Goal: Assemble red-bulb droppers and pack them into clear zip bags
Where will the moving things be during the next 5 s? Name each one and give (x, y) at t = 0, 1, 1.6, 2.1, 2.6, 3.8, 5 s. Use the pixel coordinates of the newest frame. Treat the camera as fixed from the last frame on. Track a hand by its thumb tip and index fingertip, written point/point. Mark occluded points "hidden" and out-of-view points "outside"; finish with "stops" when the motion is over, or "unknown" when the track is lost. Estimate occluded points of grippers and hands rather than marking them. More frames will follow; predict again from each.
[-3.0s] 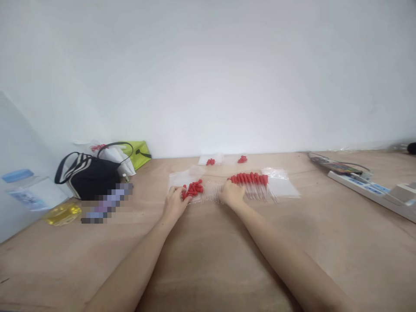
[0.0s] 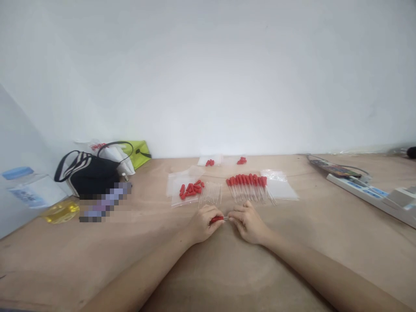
red rubber bulb: (216, 219) (241, 180) hidden hidden hidden hidden hidden
red rubber bulb: hidden hidden (185, 195) (201, 196) hidden (218, 218) (225, 198)
clear dropper tube: hidden hidden hidden (238, 200) (242, 207) (231, 216) (237, 203)
left hand: (224, 221)/(223, 222) (189, 196)/(189, 193) (189, 194)/(189, 195) (200, 199)/(204, 194) (208, 217)/(213, 219) (222, 219)/(224, 222) (214, 208)/(213, 197)
right hand: (233, 218)/(229, 223) (241, 186)/(241, 186) (223, 193)/(224, 196) (239, 199)/(239, 203) (245, 208)/(244, 212) (240, 216)/(233, 219) (242, 203)/(240, 205)

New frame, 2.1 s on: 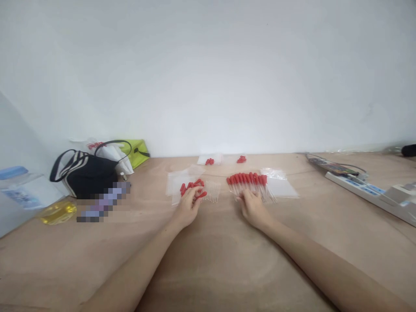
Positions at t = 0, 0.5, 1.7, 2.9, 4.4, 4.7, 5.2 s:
red rubber bulb: (202, 195) hidden (218, 216) (225, 197) hidden hidden hidden
clear dropper tube: (239, 198) (242, 206) (232, 215) (237, 201) hidden hidden hidden
red rubber bulb: hidden hidden hidden hidden (182, 190) (210, 202) (222, 204)
clear dropper tube: hidden hidden hidden hidden hidden (232, 196) (237, 203)
left hand: (200, 198)/(204, 193) (209, 216)/(213, 218) (223, 217)/(225, 220) (215, 207)/(213, 196) (184, 192)/(185, 190) (207, 200)/(209, 199) (225, 206)/(225, 206)
right hand: (240, 198)/(240, 201) (246, 206)/(244, 210) (241, 215)/(233, 217) (243, 201)/(240, 204) (222, 193)/(222, 190) (240, 203)/(231, 196) (244, 207)/(240, 208)

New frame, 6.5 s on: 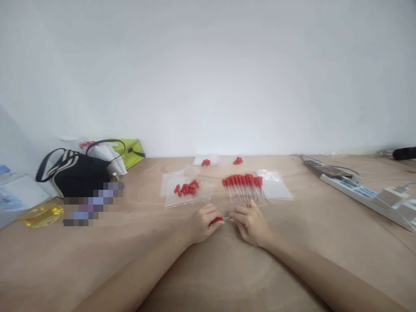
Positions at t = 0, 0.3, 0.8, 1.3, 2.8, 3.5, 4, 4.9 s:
red rubber bulb: (216, 220) (215, 216) (245, 175) (246, 177) hidden hidden hidden hidden
clear dropper tube: (229, 218) (227, 216) (251, 186) hidden hidden hidden hidden hidden
red rubber bulb: hidden hidden hidden (181, 192) (216, 216) (218, 211) (217, 216) (215, 215)
clear dropper tube: hidden hidden hidden hidden (242, 204) (232, 213) (230, 217) (227, 216)
left hand: (223, 222)/(222, 223) (222, 218)/(222, 219) (189, 191)/(187, 188) (187, 193)/(186, 191) (215, 220)/(220, 212) (220, 214)/(222, 214) (222, 218)/(222, 220) (221, 219)/(221, 220)
right hand: (234, 218)/(231, 223) (230, 216)/(227, 219) (251, 188)/(248, 187) (244, 188)/(244, 186) (250, 211)/(240, 207) (239, 215)/(231, 215) (238, 218)/(231, 220) (229, 220)/(223, 222)

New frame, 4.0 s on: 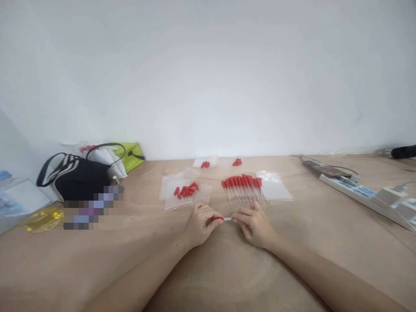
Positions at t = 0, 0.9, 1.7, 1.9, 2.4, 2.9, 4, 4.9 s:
red rubber bulb: (217, 218) (215, 217) (221, 184) (221, 184) hidden hidden hidden hidden
red rubber bulb: hidden hidden hidden hidden (179, 195) (179, 190) (217, 213) (218, 225)
clear dropper tube: hidden hidden hidden hidden hidden (231, 194) (231, 216) (230, 224)
left hand: (222, 220)/(222, 222) (221, 221)/(220, 222) (188, 197)/(192, 189) (189, 197)/(191, 189) (185, 197)/(184, 195) (179, 194)/(181, 185) (220, 216)/(223, 216) (225, 227)/(225, 228)
right hand: (238, 220)/(230, 221) (229, 222)/(223, 224) (221, 195)/(221, 191) (218, 193)/(219, 193) (212, 194)/(212, 195) (233, 200)/(232, 203) (236, 217)/(229, 219) (235, 223)/(231, 228)

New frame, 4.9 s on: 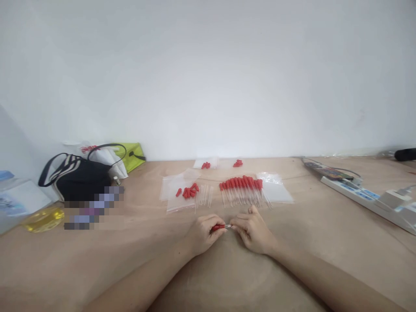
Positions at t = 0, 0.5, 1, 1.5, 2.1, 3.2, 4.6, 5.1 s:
red rubber bulb: (218, 227) (226, 193) (223, 184) hidden hidden hidden hidden hidden
clear dropper tube: (231, 226) (234, 203) hidden hidden hidden hidden hidden hidden
red rubber bulb: hidden hidden hidden (184, 194) (180, 192) (218, 214) (218, 222) (227, 188)
clear dropper tube: hidden hidden hidden hidden (226, 193) (232, 216) (231, 221) (234, 197)
left hand: (225, 229)/(225, 231) (197, 199)/(195, 191) (185, 197)/(184, 196) (188, 197)/(189, 193) (182, 194)/(183, 189) (222, 218)/(224, 216) (223, 222)/(223, 225) (195, 197)/(196, 194)
right hand: (235, 225)/(231, 231) (236, 205)/(235, 209) (224, 190)/(228, 188) (213, 197)/(215, 193) (233, 204)/(227, 193) (239, 219)/(234, 223) (244, 220)/(237, 223) (237, 197)/(235, 201)

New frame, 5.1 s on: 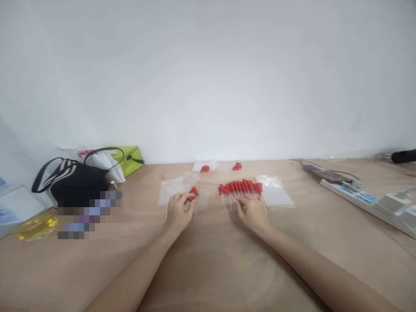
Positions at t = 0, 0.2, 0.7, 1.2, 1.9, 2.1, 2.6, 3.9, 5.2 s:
red rubber bulb: hidden hidden hidden (182, 193) (215, 213) (216, 213) (216, 214) (216, 222) hidden
clear dropper tube: hidden hidden hidden hidden (231, 214) (230, 215) (229, 218) (227, 224) hidden
left hand: (194, 201)/(196, 199) (185, 200)/(186, 196) (186, 200)/(189, 196) (180, 198)/(184, 187) (215, 216)/(219, 210) (216, 216)/(220, 213) (218, 218)/(221, 217) (222, 225)/(223, 226) (187, 193)/(188, 192)
right hand: (237, 201)/(236, 205) (231, 191)/(230, 191) (220, 195)/(220, 195) (208, 200)/(208, 200) (241, 219)/(234, 220) (238, 220)/(232, 221) (236, 222)/(231, 224) (230, 226)/(231, 232) (211, 199)/(211, 196)

